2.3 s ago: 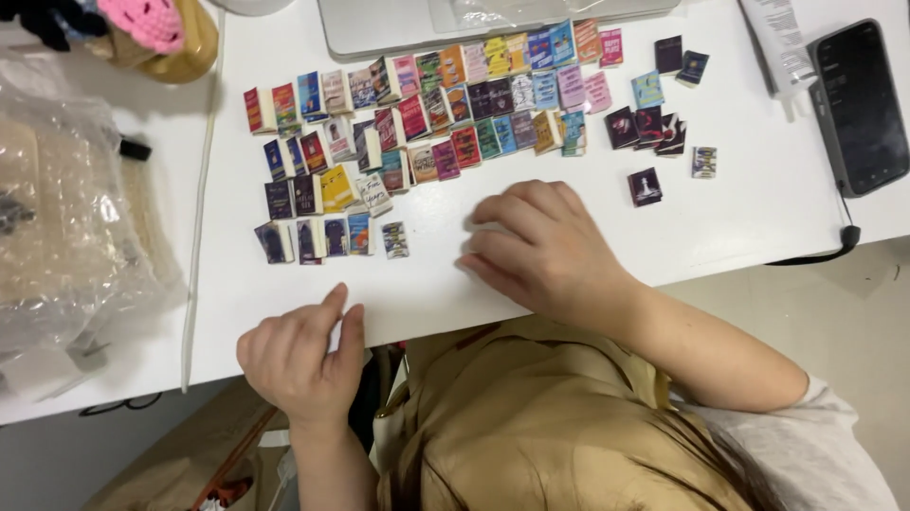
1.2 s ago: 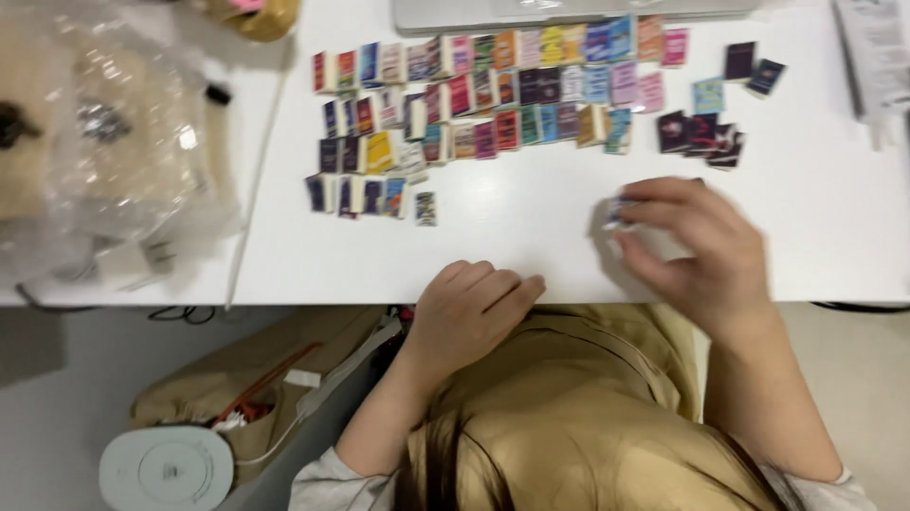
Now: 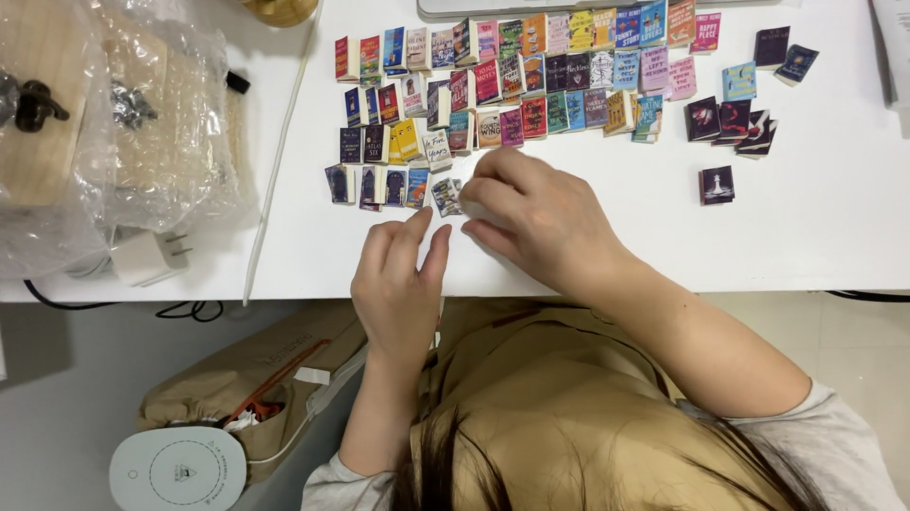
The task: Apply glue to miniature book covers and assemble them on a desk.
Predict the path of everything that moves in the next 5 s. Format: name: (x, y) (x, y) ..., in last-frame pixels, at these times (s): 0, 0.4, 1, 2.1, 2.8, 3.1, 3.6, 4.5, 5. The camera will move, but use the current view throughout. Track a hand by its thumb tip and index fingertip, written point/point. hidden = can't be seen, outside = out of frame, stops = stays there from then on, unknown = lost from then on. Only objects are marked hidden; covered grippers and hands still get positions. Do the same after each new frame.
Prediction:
black-and-white patterned mini book: (464, 197) (454, 206) (438, 220) stops
black-and-white patterned mini book: (446, 197) (442, 188) (429, 220) stops
light blue mini book: (738, 81) (738, 81) (738, 81) (738, 81) (722, 108) (725, 104) (730, 104) (690, 104) (690, 104)
dark purple mini book: (771, 47) (771, 47) (771, 47) (771, 47) hidden hidden hidden hidden (771, 95)
cluster of black-and-red mini books: (731, 124) (731, 124) (731, 124) (686, 141) stops
left hand: (439, 226)/(426, 211) (431, 218)/(420, 202) (420, 232)/(433, 212) (640, 150)/(660, 135) (602, 173)/(667, 157) (626, 174)/(639, 165) (626, 148)/(631, 136) (620, 169)/(628, 143) (621, 169)/(631, 140)
right hand: (469, 218)/(467, 198) (462, 209)/(459, 203) (803, 187)/(811, 153) (720, 185)/(733, 131) (723, 131)/(724, 109) (725, 132)/(716, 118) (731, 140)/(727, 111) (763, 105)/(708, 90) (791, 120)/(721, 128)

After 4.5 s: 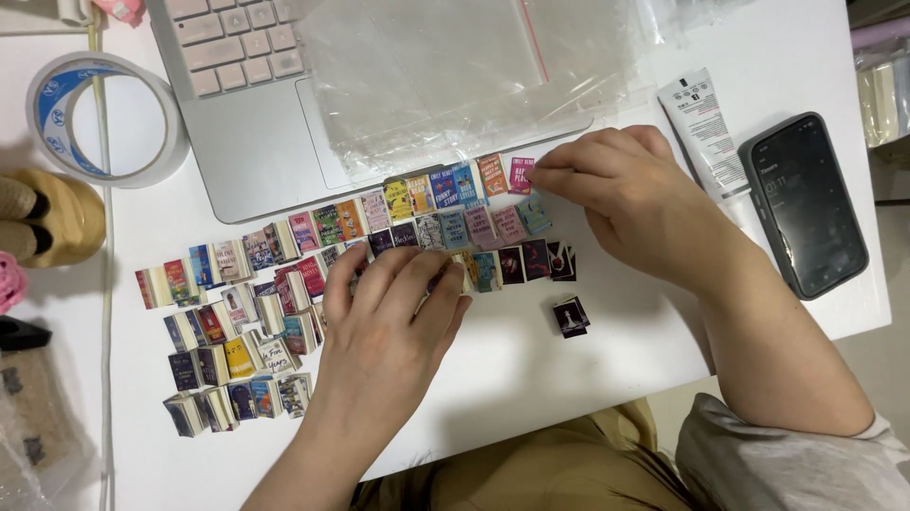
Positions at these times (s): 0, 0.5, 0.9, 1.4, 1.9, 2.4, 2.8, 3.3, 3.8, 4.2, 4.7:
dark purple mini book: hidden (594, 183) (584, 182) (617, 174) outside outside stops
navy mini book with gold emblem: hidden hidden (609, 192) (636, 175) outside outside stops
single clear plastic sleeve: (476, 82) (476, 82) (476, 82) (476, 82) (476, 82) (476, 82) outside outside outside hidden hidden
bunch of clear zip bags: (462, 85) (462, 85) (462, 85) (462, 85) (462, 85) (462, 85) (421, 2) outside (723, 4) (798, 84) outside
left hand: (459, 295)/(457, 273) (460, 295)/(459, 269) (465, 297)/(460, 279) (507, 309)/(513, 335) (373, 476)/(333, 452) (277, 425)/(272, 420) (239, 491)/(256, 460) (344, 476)/(354, 465) (454, 199)/(367, 37) outside outside
right hand: (590, 187)/(535, 183) (623, 192)/(560, 212) (614, 217)/(581, 166) (655, 159)/(641, 126) (381, 363)/(352, 351) (486, 187)/(456, 161) (554, 17)/(527, 8) outside unknown

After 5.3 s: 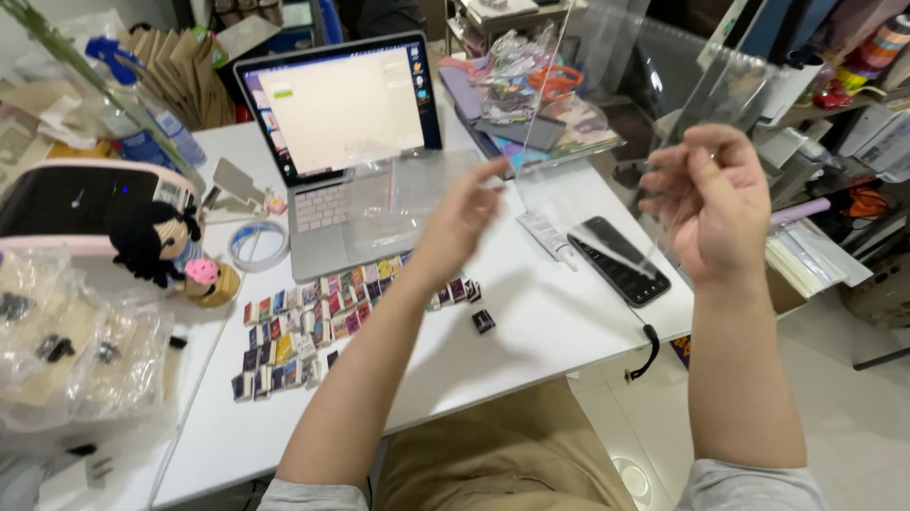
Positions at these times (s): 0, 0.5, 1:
single clear plastic sleeve: (633, 135) (610, 307) (560, 395)
left hand: (491, 203)/(502, 163) (516, 391)/(520, 379) (494, 493)/(482, 450)
right hand: (701, 147)/(693, 138) (668, 268)/(665, 259) (618, 350)/(611, 340)

